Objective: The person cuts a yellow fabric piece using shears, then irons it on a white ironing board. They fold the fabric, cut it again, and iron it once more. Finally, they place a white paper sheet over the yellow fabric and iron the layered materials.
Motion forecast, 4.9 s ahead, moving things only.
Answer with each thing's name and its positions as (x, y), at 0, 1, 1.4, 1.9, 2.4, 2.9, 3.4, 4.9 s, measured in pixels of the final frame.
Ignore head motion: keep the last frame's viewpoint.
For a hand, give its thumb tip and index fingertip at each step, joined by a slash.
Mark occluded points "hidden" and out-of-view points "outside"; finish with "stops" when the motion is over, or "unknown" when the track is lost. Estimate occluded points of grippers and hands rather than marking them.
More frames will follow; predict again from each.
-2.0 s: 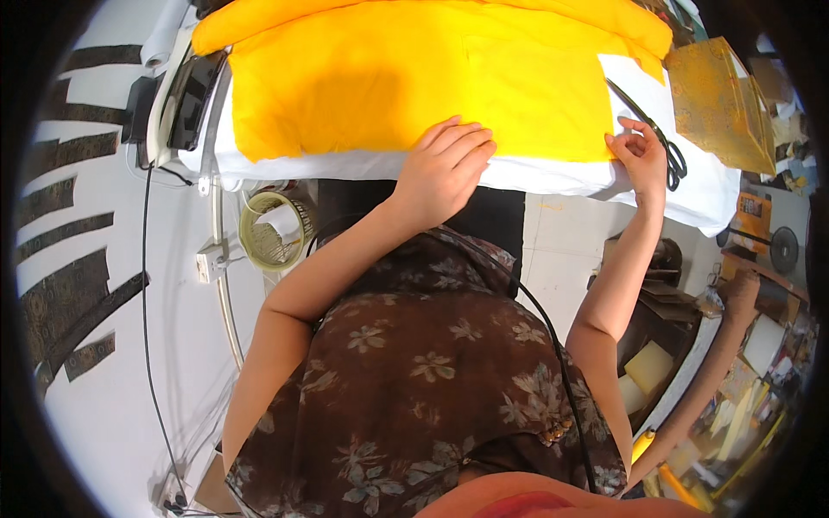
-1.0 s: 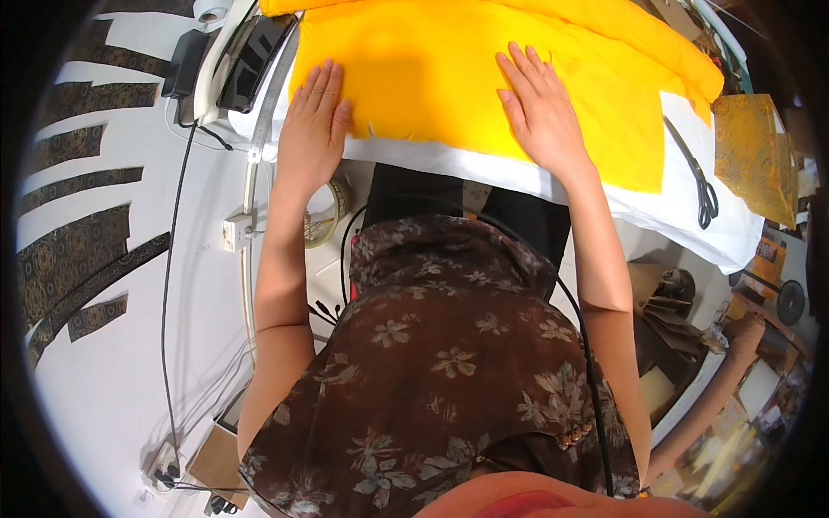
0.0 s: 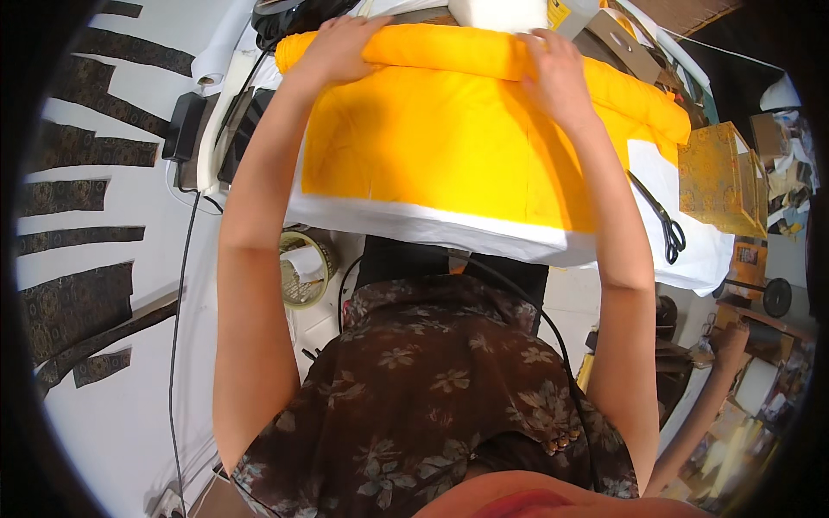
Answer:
roll of yellow fabric: (453, 104) (404, 95) (400, 97) (441, 198) stops
black and copper iron: hidden hidden outside outside (486, 46) (466, 103) (443, 128) (401, 137)
left hand: (367, 57)/(383, 22) (312, 77)/(307, 53) (237, 123)/(219, 102) (361, 190)/(353, 160) (343, 176)/(337, 151) (342, 172)/(335, 147) (332, 173)/(325, 151) (333, 187)/(304, 149)
right hand: (522, 73)/(517, 35) (429, 42)/(424, 1) (396, 43)/(397, 15) outside outside (461, 85)/(482, 55) (442, 108)/(463, 75) (382, 102)/(405, 69)

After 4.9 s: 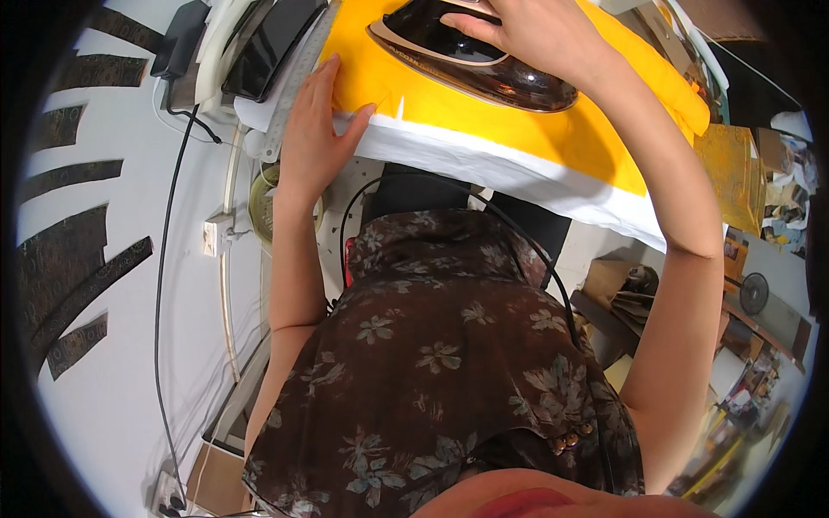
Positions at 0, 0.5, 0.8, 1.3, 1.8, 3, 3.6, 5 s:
black and copper iron: (473, 58) (442, 75) (429, 81) (403, 81) (459, 51) (473, 35) (488, 62) (579, 70)
left hand: (366, 106)/(339, 59) (344, 112)/(318, 66) (340, 114)/(314, 65) (301, 118)/(285, 77) (346, 117)/(351, 86) (334, 120)/(333, 108) (335, 109)/(333, 97) (541, 208)/(564, 175)
right hand: (456, 19)/outside (426, 48)/(455, 19) (414, 63)/(445, 31) (379, 68)/(394, 24) (434, 11)/outside outside (486, 43)/(494, 10) (594, 54)/(611, 38)

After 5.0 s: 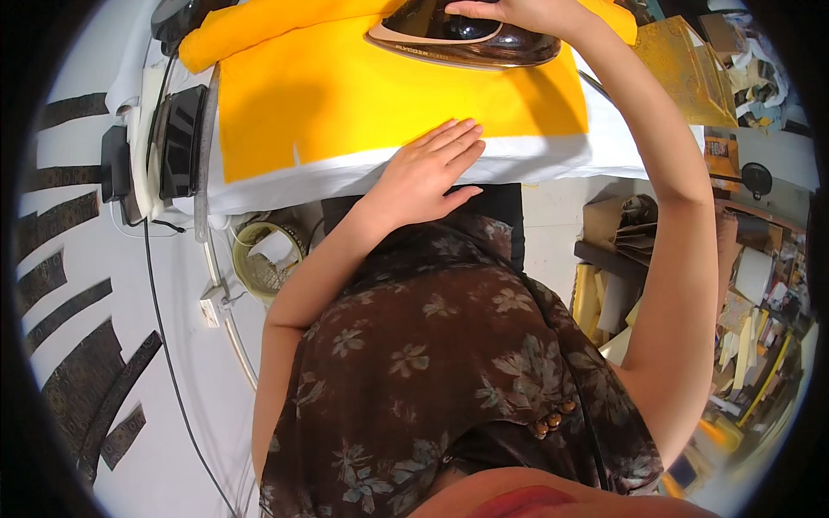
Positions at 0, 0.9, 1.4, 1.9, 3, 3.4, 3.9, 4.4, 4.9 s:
black and copper iron: (464, 32) (643, 114) (638, 116) (634, 119) (635, 103) (501, 48) (502, 61) (502, 61) (499, 94)
small yellow fabric piece: (512, 93) (506, 76) (500, 75) (499, 76) (531, 228) (471, 202) (412, 166) (355, 175) (386, 229)
left hand: (473, 186)/(482, 145) (453, 44)/(442, 31) (436, 35)/(431, 30) (437, 32)/(432, 31) (529, 190)/(531, 183) (471, 173)/(470, 166) (347, 126)/(347, 128) (375, 160)/(374, 138) (407, 170)/(406, 135)
right hand: (454, 13)/outside (695, 137)/(705, 132) (683, 141)/(695, 139) (677, 141)/(689, 139) (678, 119)/(692, 119) (535, 45)/(537, 10) (601, 81)/(611, 66) (605, 33)/(609, 21) (503, 85)/(521, 58)

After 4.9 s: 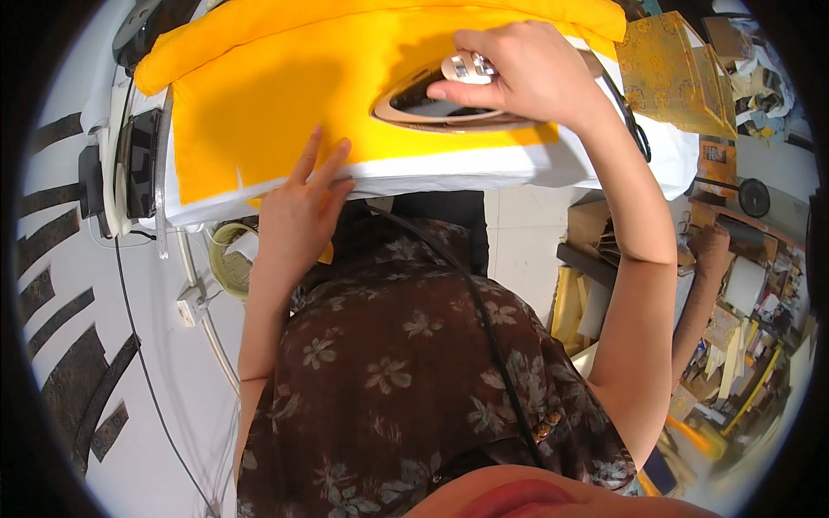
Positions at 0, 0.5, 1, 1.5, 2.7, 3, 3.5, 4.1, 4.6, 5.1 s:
black and copper iron: (460, 97) (475, 55) (428, 86) (499, 80) (559, 92) (538, 84) (522, 43) (534, 113) (472, 36) (408, 84)
small yellow fabric piece: (324, 249) (269, 207) (274, 205) (279, 204) (332, 254) (290, 196) (291, 196) (288, 200) (289, 207) (294, 193)
left hand: (348, 187)/(347, 150) (360, 199)/(365, 159) (343, 180)/(332, 147) (368, 189)/(363, 153) (366, 184)/(362, 143) (385, 189)/(381, 149) (385, 190)/(378, 150) (385, 194)/(382, 154) (382, 194)/(385, 157) (371, 186)/(369, 167)
right hand: (443, 94)/(473, 60) (443, 27)/(475, 8) (393, 86)/(433, 50) (486, 69)/(521, 50) (622, 50)/(638, 27) (511, 58)/(552, 51) outside/(533, 1) (517, 96)/(556, 80) outside (345, 71)/(399, 50)

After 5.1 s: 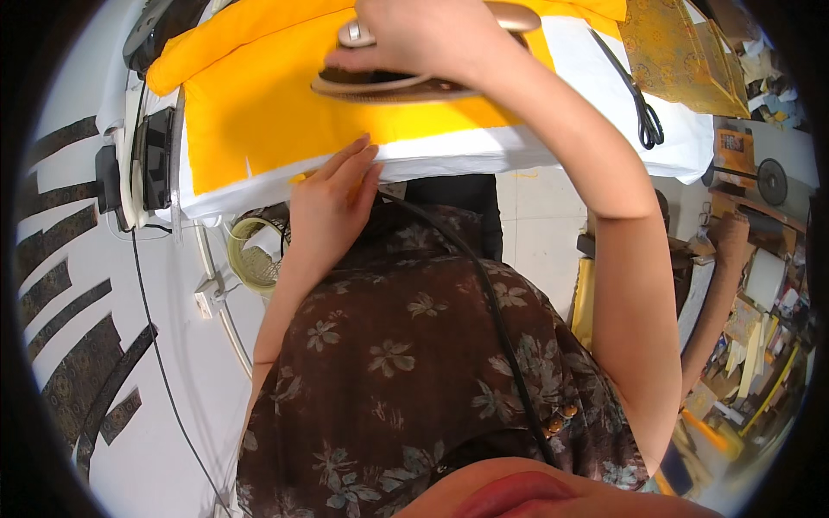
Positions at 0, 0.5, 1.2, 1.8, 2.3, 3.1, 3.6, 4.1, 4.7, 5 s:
roll of yellow fabric: (304, 65) (304, 65) (304, 65) (304, 65) (304, 65) (304, 65) (448, 39) (490, 56) stops
black and copper iron: (402, 65) (506, 86) (541, 111) hidden outside outside outside stops
small yellow fabric piece: (301, 179) (364, 211) (294, 233) (243, 269) (219, 249) (203, 199) (370, 67) (435, 35) outside outside
left hand: (376, 169)/(373, 151) (366, 166)/(359, 139) (263, 187)/(257, 174) (222, 229)/(220, 217) (209, 223)/(212, 213) (102, 189)/(121, 87) outside outside outside unknown
right hand: (341, 57)/(394, 36) (477, 74)/(521, 50) (552, 127)/(572, 87) unknown

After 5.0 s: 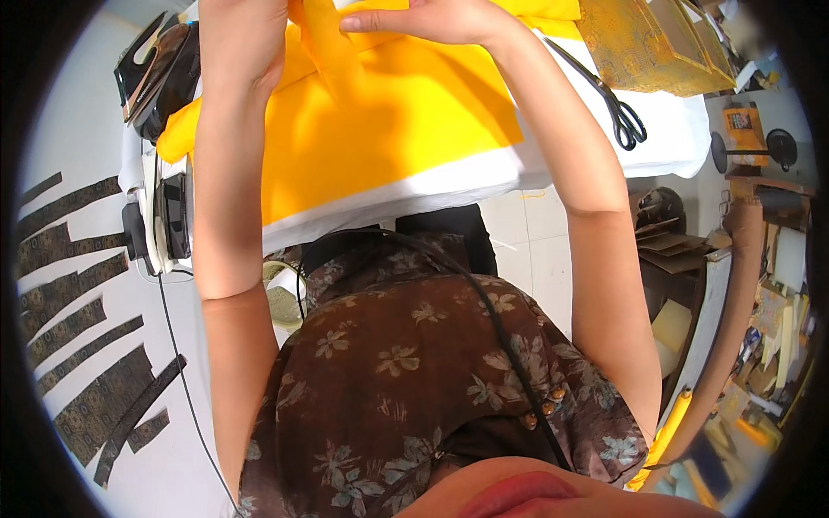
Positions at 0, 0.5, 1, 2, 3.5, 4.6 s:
small yellow fabric piece: (330, 45) (358, 47) (419, 85) (433, 114) (432, 118) (443, 112)
left hand: outside outside (363, 146)/(368, 136) (366, 171)/(370, 155) (368, 187)/(371, 179) (406, 145)/(407, 106)
right hand: (346, 29)/outside outside (505, 110)/(494, 98) (515, 151)/(504, 141) (528, 151)/(513, 136) (632, 133)/(634, 113)

